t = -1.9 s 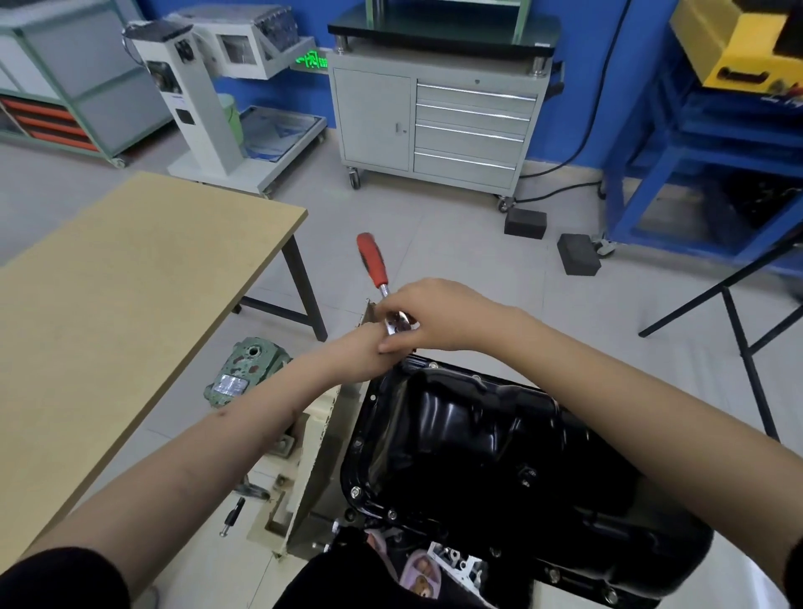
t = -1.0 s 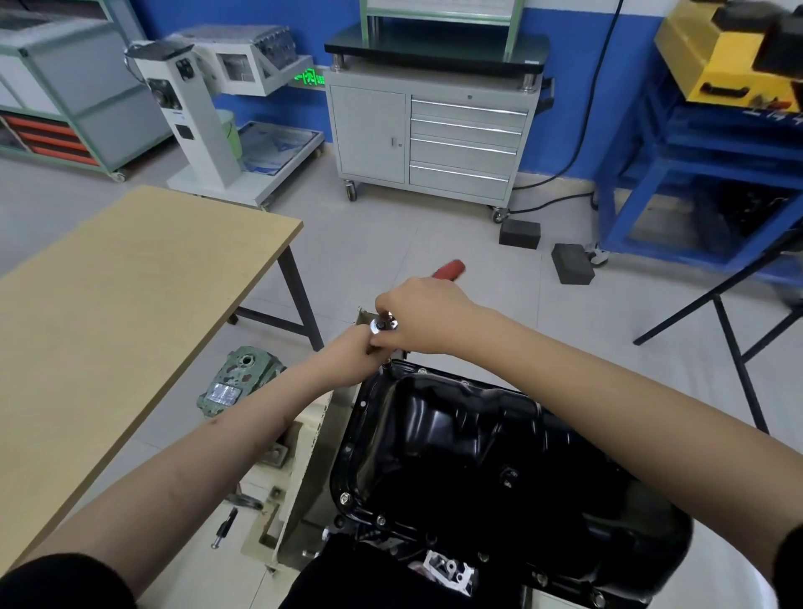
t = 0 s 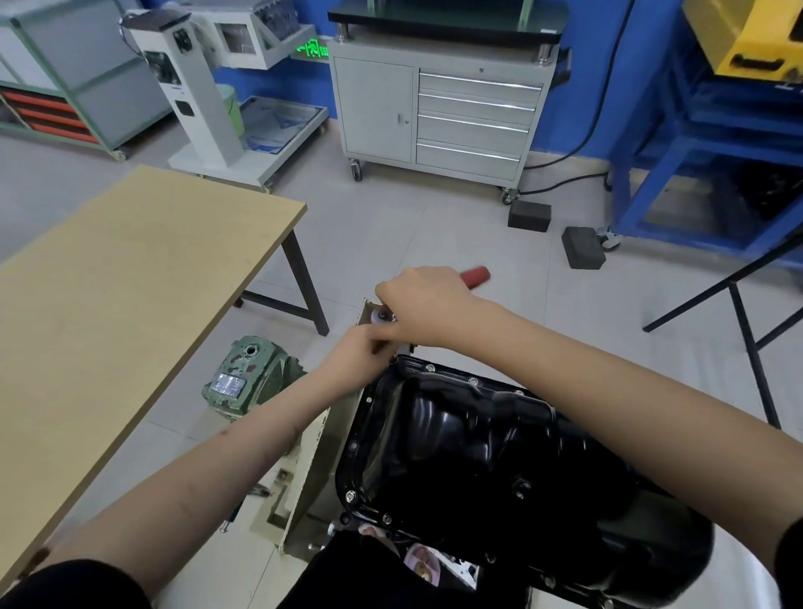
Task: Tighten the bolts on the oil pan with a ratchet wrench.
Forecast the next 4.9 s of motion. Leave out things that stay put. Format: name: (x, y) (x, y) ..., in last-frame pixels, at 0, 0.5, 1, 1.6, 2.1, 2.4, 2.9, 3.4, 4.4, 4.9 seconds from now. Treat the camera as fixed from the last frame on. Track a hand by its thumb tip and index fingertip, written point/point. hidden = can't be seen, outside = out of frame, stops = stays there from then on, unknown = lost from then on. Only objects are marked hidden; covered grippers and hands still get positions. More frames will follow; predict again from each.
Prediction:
red-handled ratchet wrench: (433, 295) (439, 295) (433, 296) (380, 277) (386, 275) (389, 271) (395, 274) (384, 281) (445, 272) (444, 282)
left hand: (394, 335)/(384, 353) (398, 337)/(389, 358) (397, 337)/(390, 354) (389, 343)/(377, 354) (396, 338)/(389, 345) (389, 331)/(385, 341) (387, 340)/(387, 341) (396, 353)/(389, 361) (429, 360)/(437, 355) (433, 363)/(424, 363)
right hand: (367, 317)/(392, 308) (373, 325)/(394, 308) (370, 325)/(387, 309) (368, 330)/(373, 311) (370, 342)/(366, 301) (349, 346)/(356, 307) (359, 356)/(395, 327) (378, 334)/(374, 298) (437, 326)/(430, 302) (425, 334)/(432, 310)

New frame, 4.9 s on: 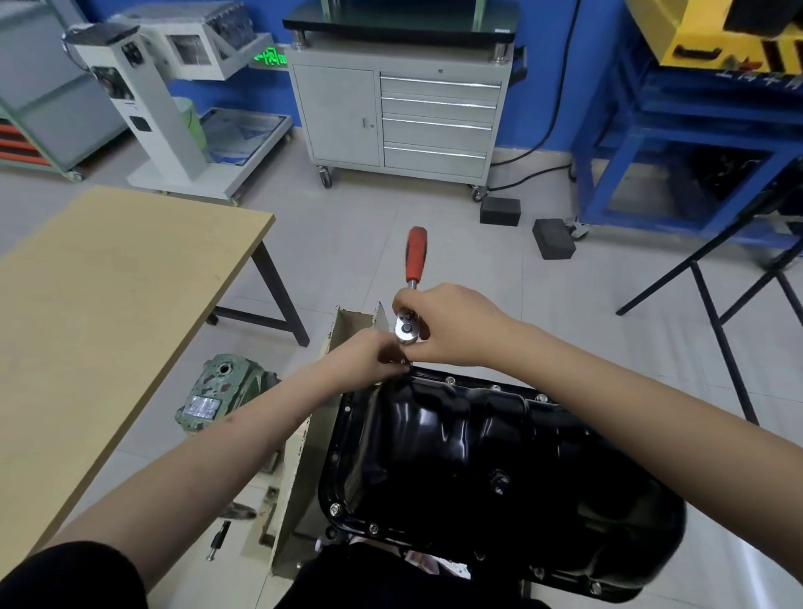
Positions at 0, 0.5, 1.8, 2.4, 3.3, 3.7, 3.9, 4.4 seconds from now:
red-handled ratchet wrench: (412, 284) (416, 285) (452, 300) (458, 308) (415, 285) (379, 298) (459, 306) (460, 305)
left hand: (408, 366)/(399, 367) (404, 350)/(395, 364) (412, 340)/(393, 364) (406, 337)/(386, 350) (416, 345)/(394, 363) (415, 345)/(411, 359) (408, 340)/(395, 363) (412, 340)/(394, 359)
right hand: (396, 338)/(401, 313) (396, 331)/(397, 322) (383, 329)/(407, 311) (381, 327)/(410, 312) (401, 339)/(403, 317) (411, 340)/(378, 326) (386, 326)/(407, 305) (390, 331)/(412, 312)

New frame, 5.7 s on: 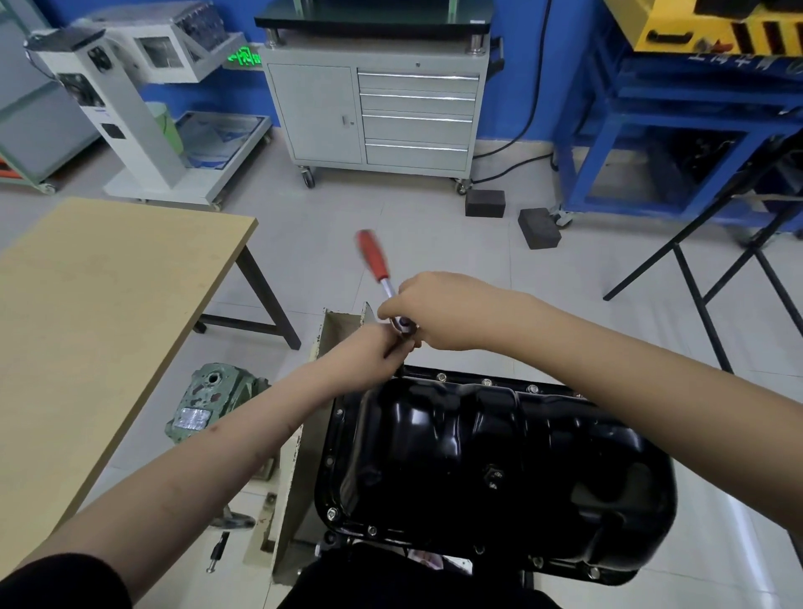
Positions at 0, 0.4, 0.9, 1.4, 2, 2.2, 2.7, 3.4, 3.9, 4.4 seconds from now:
red-handled ratchet wrench: (385, 283) (442, 306) (443, 314) (403, 320) (444, 314) (380, 296) (384, 292) (420, 291) (422, 289) (440, 302)
left hand: (410, 336)/(401, 356) (393, 341)/(379, 353) (391, 341)/(376, 355) (398, 336)/(385, 353) (392, 341)/(380, 358) (410, 348)/(410, 361) (402, 352)/(402, 361) (403, 351)/(393, 364) stops
right hand: (408, 319)/(389, 317) (378, 330)/(394, 313) (375, 329)/(399, 314) (387, 335)/(406, 322) (388, 334)/(408, 325) (415, 321)/(393, 322) (390, 348)/(392, 333) (395, 345)/(404, 329) (390, 343)/(398, 326) (390, 345)/(406, 320)

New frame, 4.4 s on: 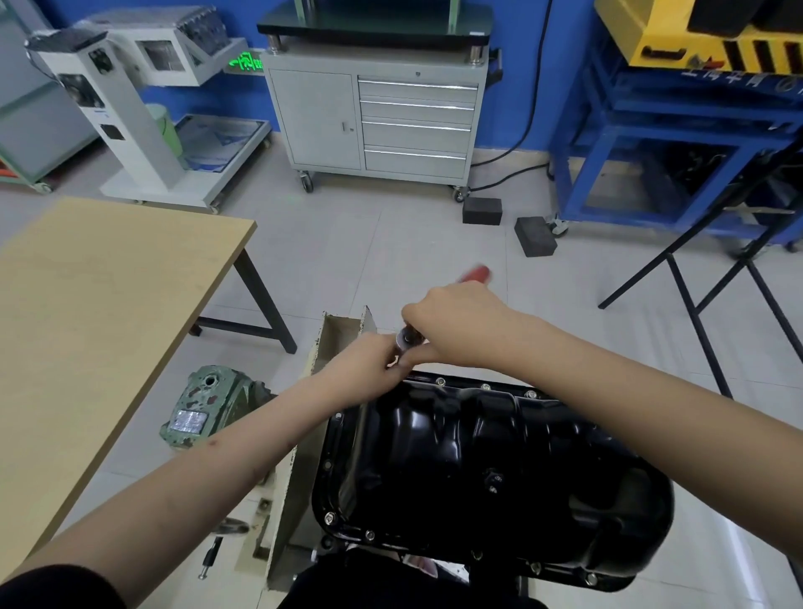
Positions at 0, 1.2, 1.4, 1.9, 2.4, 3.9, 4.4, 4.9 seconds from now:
red-handled ratchet wrench: (442, 306) (429, 298) (411, 298) (382, 299) (389, 296) (386, 298) (372, 306) (385, 299)
right hand: (391, 349)/(408, 324) (410, 339)/(407, 330) (407, 337)/(402, 330) (406, 331)/(390, 330) (410, 330)/(400, 330) (410, 329)/(391, 328) (410, 334)/(391, 337) (411, 330)/(392, 335)

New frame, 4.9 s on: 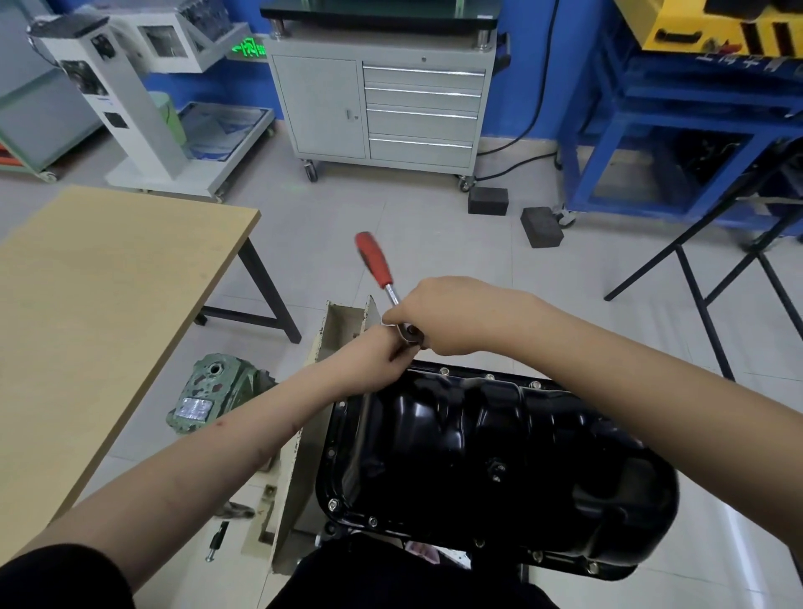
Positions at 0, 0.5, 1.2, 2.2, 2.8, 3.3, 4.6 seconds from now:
red-handled ratchet wrench: (389, 288) (406, 284) (390, 290) (383, 287) (417, 277) (414, 277) (391, 274)
left hand: (413, 343)/(410, 356) (413, 342)/(403, 360) (413, 346)/(409, 356) (394, 348)/(396, 353) (389, 342)/(384, 353) (393, 345)/(390, 354) (403, 354)/(403, 359)
right hand: (416, 319)/(396, 324) (411, 322)/(398, 319) (405, 340)/(386, 315) (389, 351)/(367, 298) (380, 367)/(421, 327) (383, 335)/(392, 297) (374, 344)/(395, 324)

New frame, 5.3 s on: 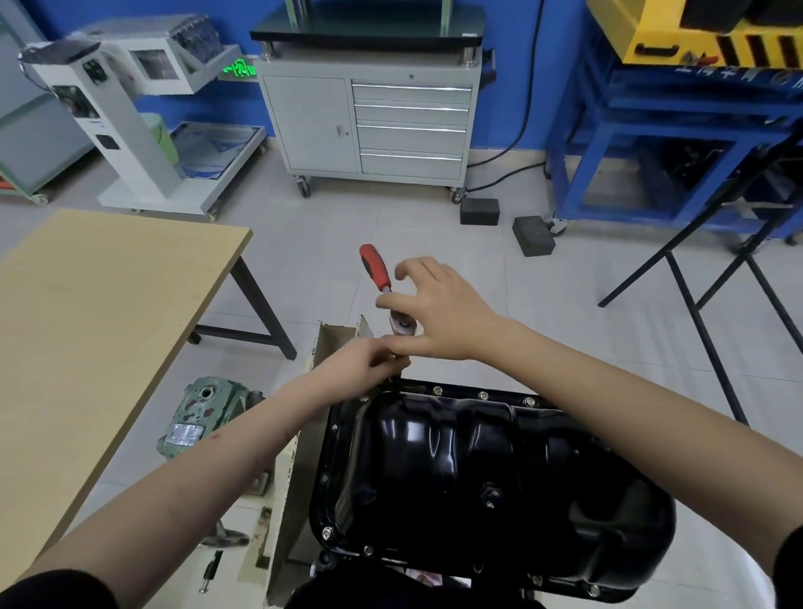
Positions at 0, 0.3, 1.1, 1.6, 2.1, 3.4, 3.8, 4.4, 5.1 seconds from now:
red-handled ratchet wrench: (388, 291) (371, 301) (423, 304) (492, 316) (492, 316) (431, 309) (484, 316) (440, 309) (464, 312)
left hand: (406, 358)/(396, 371) (403, 371)/(397, 374) (445, 380)/(439, 376) (454, 373)/(446, 382) (450, 363)/(429, 375) (463, 368)/(455, 377) (441, 368)/(430, 383) (449, 367)/(442, 381) (453, 371)/(442, 388)
right hand: (384, 338)/(386, 305) (392, 354)/(380, 339) (439, 355)/(430, 343) (421, 343)/(468, 335) (420, 341)/(450, 329) (453, 359)/(430, 342) (438, 348)/(440, 335) (451, 358)/(432, 349) (450, 362)/(448, 344)

